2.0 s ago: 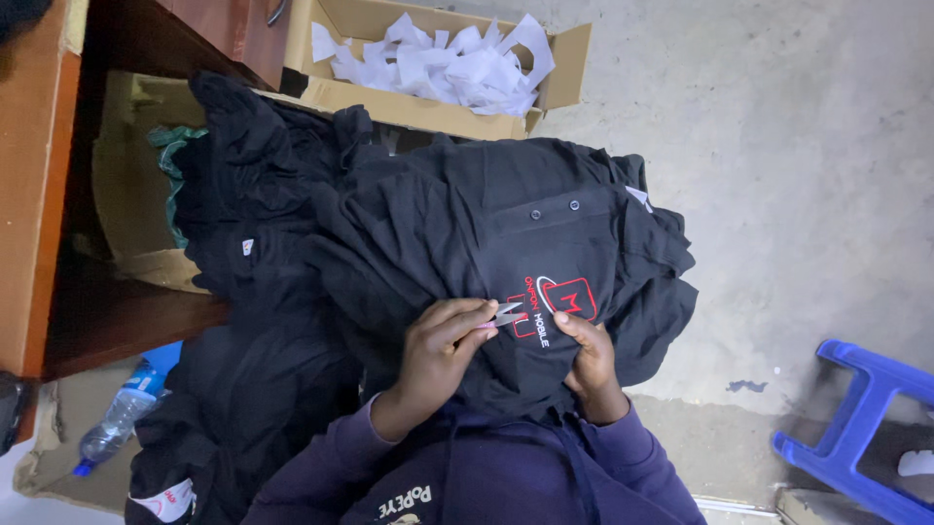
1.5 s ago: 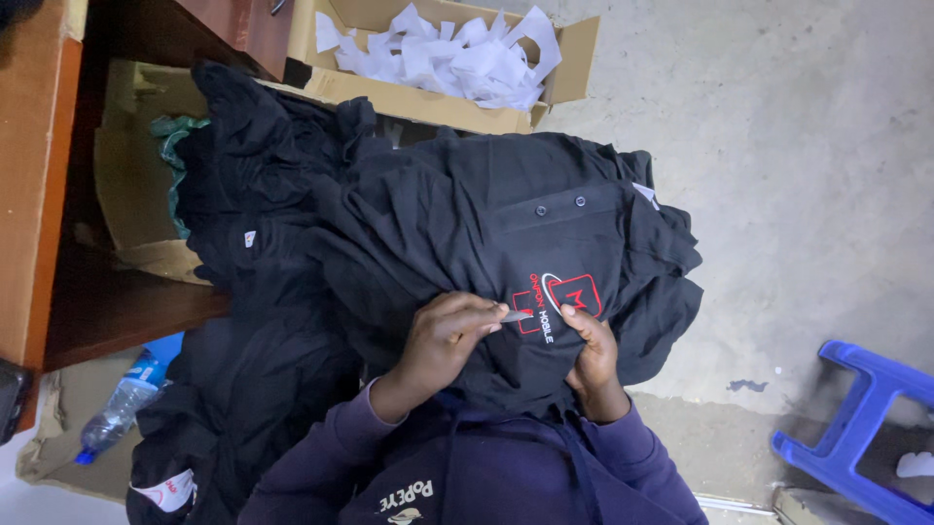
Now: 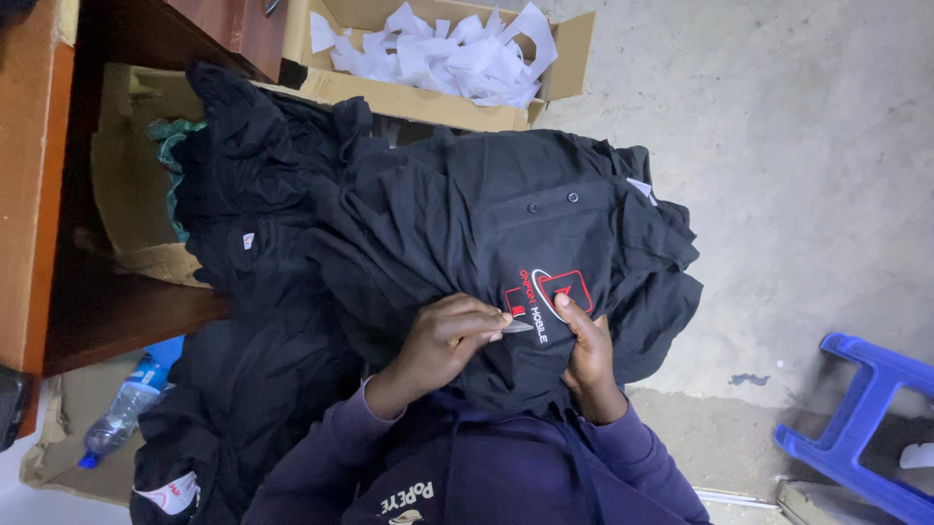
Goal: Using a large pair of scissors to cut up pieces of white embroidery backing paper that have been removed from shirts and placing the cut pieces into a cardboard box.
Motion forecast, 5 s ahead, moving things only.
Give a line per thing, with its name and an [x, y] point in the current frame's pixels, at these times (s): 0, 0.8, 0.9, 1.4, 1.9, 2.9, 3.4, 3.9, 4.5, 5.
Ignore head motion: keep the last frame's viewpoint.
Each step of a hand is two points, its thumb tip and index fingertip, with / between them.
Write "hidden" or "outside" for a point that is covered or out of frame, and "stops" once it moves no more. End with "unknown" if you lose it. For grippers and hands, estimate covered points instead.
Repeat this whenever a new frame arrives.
pink thread snips: [509, 327] [511, 312] [504, 317] [507, 310] [512, 313] [513, 329] [539, 322] [532, 337] [531, 331] [539, 325]
left hand: [505, 340]/[511, 333] [508, 329]/[513, 318] [509, 333]/[511, 314] [511, 333]/[509, 311] [510, 332]/[513, 320] [521, 343]/[521, 322] [540, 341]/[542, 321] [532, 355]/[535, 335] [529, 347]/[532, 341] [530, 341]/[535, 332]
right hand: [558, 304]/[562, 281] [555, 316]/[564, 297] [551, 320]/[561, 302] [540, 334]/[550, 314] [537, 334]/[545, 315] [610, 314]/[593, 300] [601, 315]/[600, 290] [593, 313]/[587, 291] [586, 307]/[583, 287] [580, 320]/[588, 294]

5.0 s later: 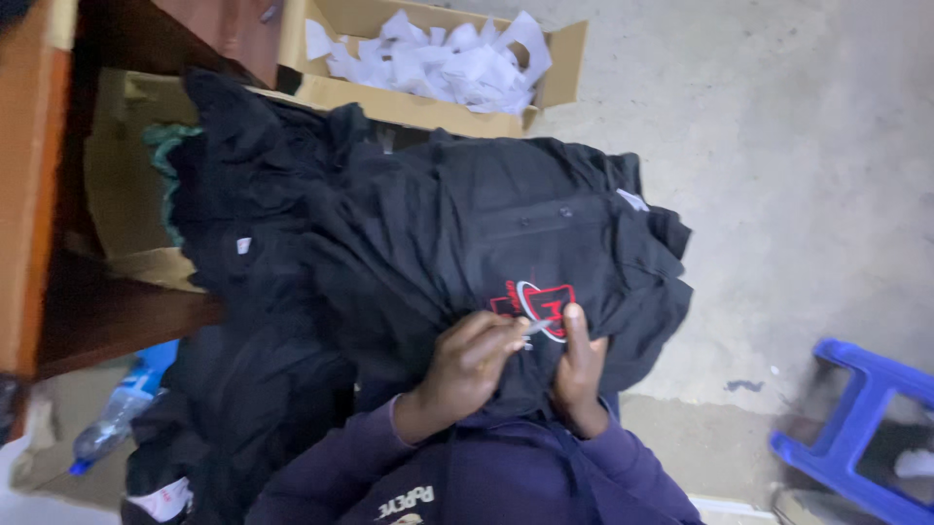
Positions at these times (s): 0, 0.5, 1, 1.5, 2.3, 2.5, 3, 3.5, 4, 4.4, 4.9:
pink thread snips: [531, 330] [327, 220] [339, 248] [361, 301] [252, 173] [231, 148] [525, 404] [513, 400] [491, 338] [499, 376] [463, 276]
black polo shirt with logo: [496, 267] [474, 258] [453, 248] [618, 279] stops
black polo shirt with logo: [258, 262] [258, 262] [268, 264] [299, 248] [422, 269] [413, 227] [439, 255] [447, 252] [451, 263] [437, 258] [456, 254]
left hand: [522, 346]/[527, 337] [357, 205]/[348, 200] [253, 237]/[263, 241] [373, 327]/[417, 290] [411, 151]/[420, 157] [264, 140]/[268, 138] [527, 417]/[542, 413] [517, 418]/[550, 419] [489, 352]/[505, 318] [502, 394]/[527, 346] [461, 294]/[464, 266]

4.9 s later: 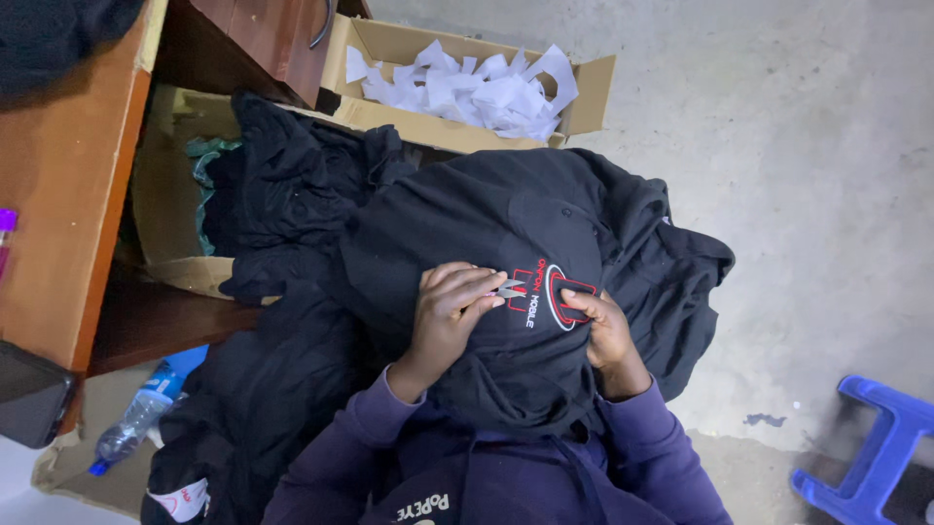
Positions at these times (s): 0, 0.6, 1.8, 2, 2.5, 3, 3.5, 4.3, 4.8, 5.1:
pink thread snips: [504, 290] [499, 285] [507, 300] [508, 306] [505, 304] [506, 294] [517, 288] [536, 294] [524, 283] [527, 286]
left hand: [502, 308]/[506, 281] [504, 301]/[507, 274] [506, 314]/[510, 291] [505, 322]/[510, 302] [503, 321]/[510, 300] [506, 310]/[511, 289] [519, 304]/[522, 278] [536, 312]/[534, 291] [528, 302]/[525, 283] [530, 301]/[530, 289]
right hand: [566, 304]/[563, 281] [566, 306]/[566, 285] [566, 306]/[569, 284] [568, 302]/[570, 283] [567, 304]/[568, 284] [562, 306]/[565, 277] [571, 302]/[577, 274] [574, 305]/[578, 279] [570, 314]/[573, 280] [572, 323]/[571, 289]

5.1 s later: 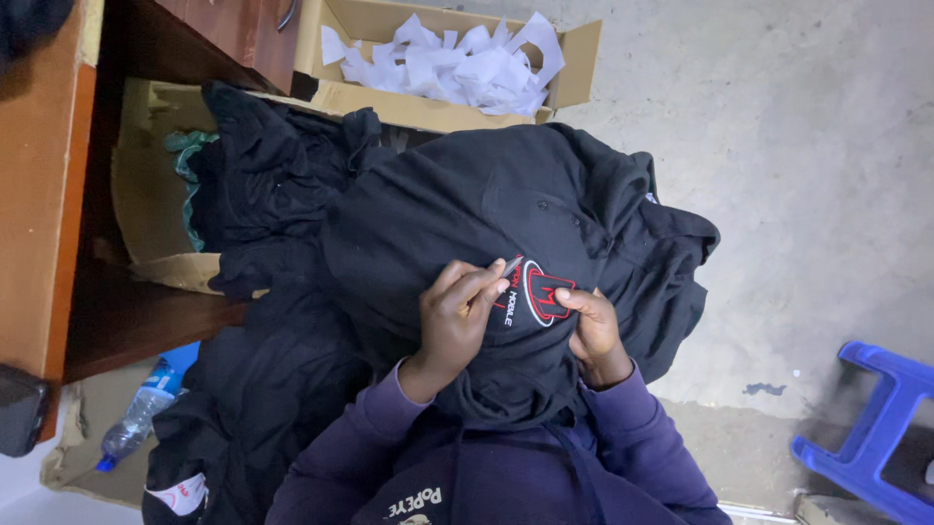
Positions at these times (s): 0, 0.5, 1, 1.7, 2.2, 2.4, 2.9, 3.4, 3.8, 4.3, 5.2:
pink thread snips: [504, 274] [518, 327] [520, 323] [519, 315] [517, 315] [460, 275] [436, 252] [468, 321] [158, 237] outside outside
black polo shirt with logo: [471, 254] [472, 257] [473, 259] [474, 259] [475, 258] [479, 257] [484, 265] [455, 259] [488, 268] [451, 263] [464, 274]
white embroidery backing paper: hidden hidden hidden hidden hidden hidden hidden hidden hidden [535, 288] [462, 305]
left hand: [507, 289]/[506, 277] [520, 350]/[519, 328] [522, 343]/[522, 322] [519, 334]/[520, 316] [518, 333]/[516, 313] [489, 298]/[487, 280] [453, 286]/[457, 273] [453, 337]/[459, 335] [191, 243]/[131, 227] [345, 329]/[385, 319] [432, 275]/[436, 250]
right hand: [559, 307]/[557, 272] [561, 293]/[556, 273] [559, 290]/[547, 278] [556, 293]/[547, 276] [561, 293]/[551, 275] [562, 299]/[550, 278] [594, 287]/[585, 276] [569, 312]/[566, 269] [624, 304]/[610, 269] [507, 351]/[501, 316] [507, 288]/[493, 292]

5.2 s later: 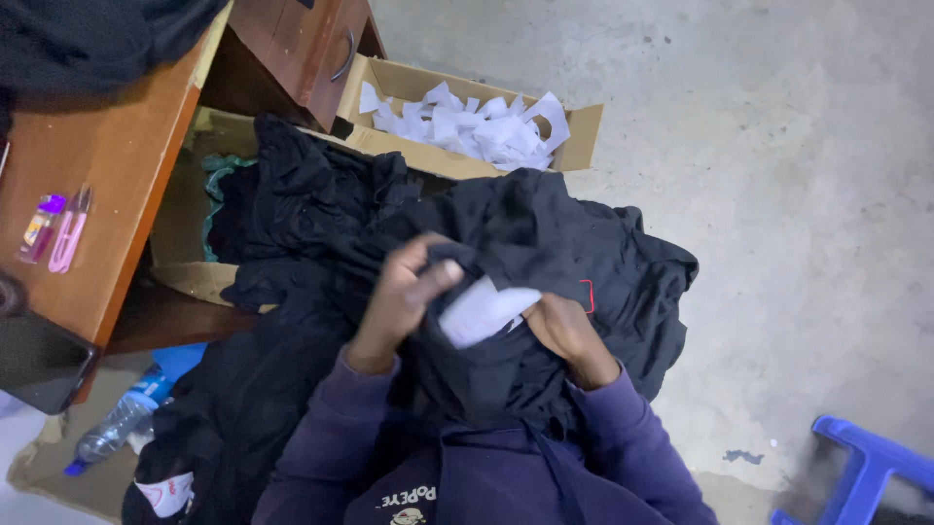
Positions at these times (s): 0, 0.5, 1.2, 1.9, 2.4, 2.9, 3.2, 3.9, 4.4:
black polo shirt with logo: [489, 284] [461, 284] [478, 257] [458, 281] [463, 285] [492, 276] [458, 273] [448, 283] [450, 275]
large black-handled scissors: [7, 289] [7, 289] [7, 289] [7, 289] [7, 289] [7, 289] [7, 289] outside hidden
white embroidery backing paper: [485, 311] [541, 258] [528, 296] [484, 298] [507, 295] [603, 320] [541, 277] [548, 275] [552, 271]
left hand: [466, 280]/[468, 261] [532, 352]/[541, 332] [457, 332]/[491, 331] [452, 294]/[453, 289] [463, 239]/[452, 264] [498, 260]/[489, 211] [515, 236]/[530, 206] outside outside/[2, 341]
right hand: [524, 301]/[510, 305] [575, 273]/[573, 280] [623, 342]/[643, 334] [521, 346]/[519, 337] [519, 324]/[523, 332] [600, 345]/[604, 326] [529, 304]/[525, 293] [544, 296]/[540, 288] [554, 288]/[546, 280]

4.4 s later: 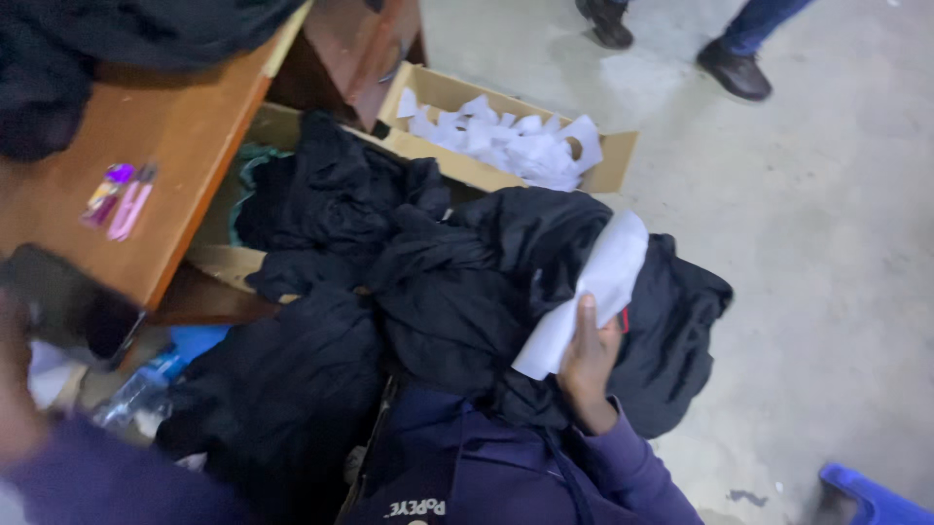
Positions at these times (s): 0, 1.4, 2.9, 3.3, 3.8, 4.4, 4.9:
black polo shirt with logo: [489, 284] [499, 285] [496, 273] [508, 269] stops
large black-handled scissors: hidden [508, 384] [513, 322] [507, 348] [520, 352] [528, 355] [527, 351]
white embroidery backing paper: [591, 292] [599, 298] [585, 329] [604, 344] [601, 333] [586, 349] [598, 367]
left hand: [51, 298]/[53, 304] [491, 451]/[484, 423] [461, 389]/[461, 368] [427, 404]/[442, 373] [476, 421]/[470, 391] [487, 419]/[482, 391] [449, 408]/[459, 387]
right hand: [592, 308]/[583, 299] [591, 325]/[598, 306] [606, 337]/[592, 331] [598, 344]/[606, 367] [587, 361]/[586, 370] [565, 379]/[568, 386] [658, 345]/[599, 342]

